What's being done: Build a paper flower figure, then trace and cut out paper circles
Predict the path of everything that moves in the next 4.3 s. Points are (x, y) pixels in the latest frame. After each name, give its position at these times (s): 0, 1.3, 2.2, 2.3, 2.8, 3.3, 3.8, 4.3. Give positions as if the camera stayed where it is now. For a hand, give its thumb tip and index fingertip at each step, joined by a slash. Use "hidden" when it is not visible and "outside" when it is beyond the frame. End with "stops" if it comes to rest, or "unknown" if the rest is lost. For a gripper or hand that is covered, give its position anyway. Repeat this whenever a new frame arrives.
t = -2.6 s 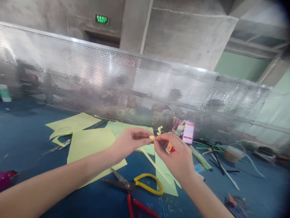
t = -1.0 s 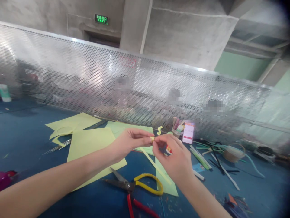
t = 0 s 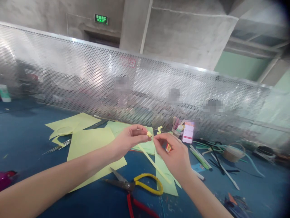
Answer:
small folded yellow paper flower: (150, 134) (151, 138) (153, 139) stops
left hand: (151, 138)/(149, 134) (151, 139)/(153, 136) (154, 141)/(154, 138) (154, 142)/(154, 139) (154, 141)/(155, 138) (154, 141)/(155, 134) (152, 140)/(154, 136) (154, 142)/(156, 137)

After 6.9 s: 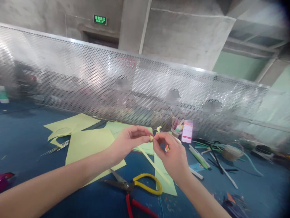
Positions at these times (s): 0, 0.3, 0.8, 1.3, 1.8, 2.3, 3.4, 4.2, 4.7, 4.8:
right hand: (156, 142)/(154, 142) (156, 140)/(154, 140) (156, 142)/(154, 143) (157, 141)/(154, 139) (155, 142)/(153, 142) (154, 144)/(151, 146) (153, 141)/(150, 136) (152, 141)/(153, 137) (152, 142)/(151, 141) (153, 142)/(152, 141)

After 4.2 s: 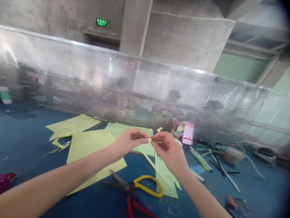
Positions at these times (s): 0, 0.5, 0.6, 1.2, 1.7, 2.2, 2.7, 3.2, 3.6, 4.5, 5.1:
small folded yellow paper flower: (150, 140) (150, 139) (150, 139) (150, 142) (150, 143) (149, 144) (148, 141) (152, 143) (163, 155) (156, 150) hidden
thin yellow paper strip: (156, 168) (156, 168) (156, 168) (156, 168) (156, 168) (156, 168) (156, 168) (156, 168) (156, 168) (156, 169) (156, 159)
left hand: (150, 141)/(149, 139) (149, 140)/(148, 139) (149, 140)/(148, 139) (149, 141)/(149, 141) (148, 144)/(149, 142) (148, 143)/(148, 143) (148, 142)/(148, 136) (147, 144)/(149, 139) (142, 152)/(143, 152) (145, 166)/(149, 161) (146, 155)/(145, 160)
right hand: (153, 142)/(154, 139) (154, 144)/(153, 143) (154, 144)/(153, 143) (154, 145)/(153, 144) (154, 145)/(153, 145) (154, 146)/(152, 146) (155, 145)/(151, 142) (154, 145)/(152, 142) (165, 156)/(163, 154) (158, 152)/(156, 149) (163, 150)/(161, 151)

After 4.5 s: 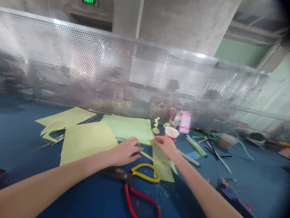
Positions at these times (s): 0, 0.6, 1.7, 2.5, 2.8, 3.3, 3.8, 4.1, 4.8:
large yellow paper sheet: (89, 143) (89, 143) (87, 154) (89, 147) (87, 145) stops
light green paper offcut: (162, 165) (162, 165) (162, 165) (162, 165) (162, 165) (162, 165) (157, 142) (157, 121) (139, 156)
thin yellow paper strip: (152, 159) (152, 149) (148, 151) (148, 151) (148, 151) (151, 153) (151, 154) stops
left hand: (141, 156)/(145, 151) (142, 145)/(140, 150) (107, 144)/(116, 141) (112, 133)/(118, 134) (129, 140)/(132, 138) (142, 156)/(147, 152) (143, 157)/(147, 153) (142, 157)/(147, 153) (145, 143)/(148, 142)
right hand: (155, 141)/(153, 139) (160, 139)/(158, 140) (150, 143)/(147, 144) (163, 151)/(159, 146) (162, 151)/(161, 144) (163, 150)/(160, 139) (164, 133)/(162, 125) (170, 123)/(166, 120) (150, 139)/(152, 137)

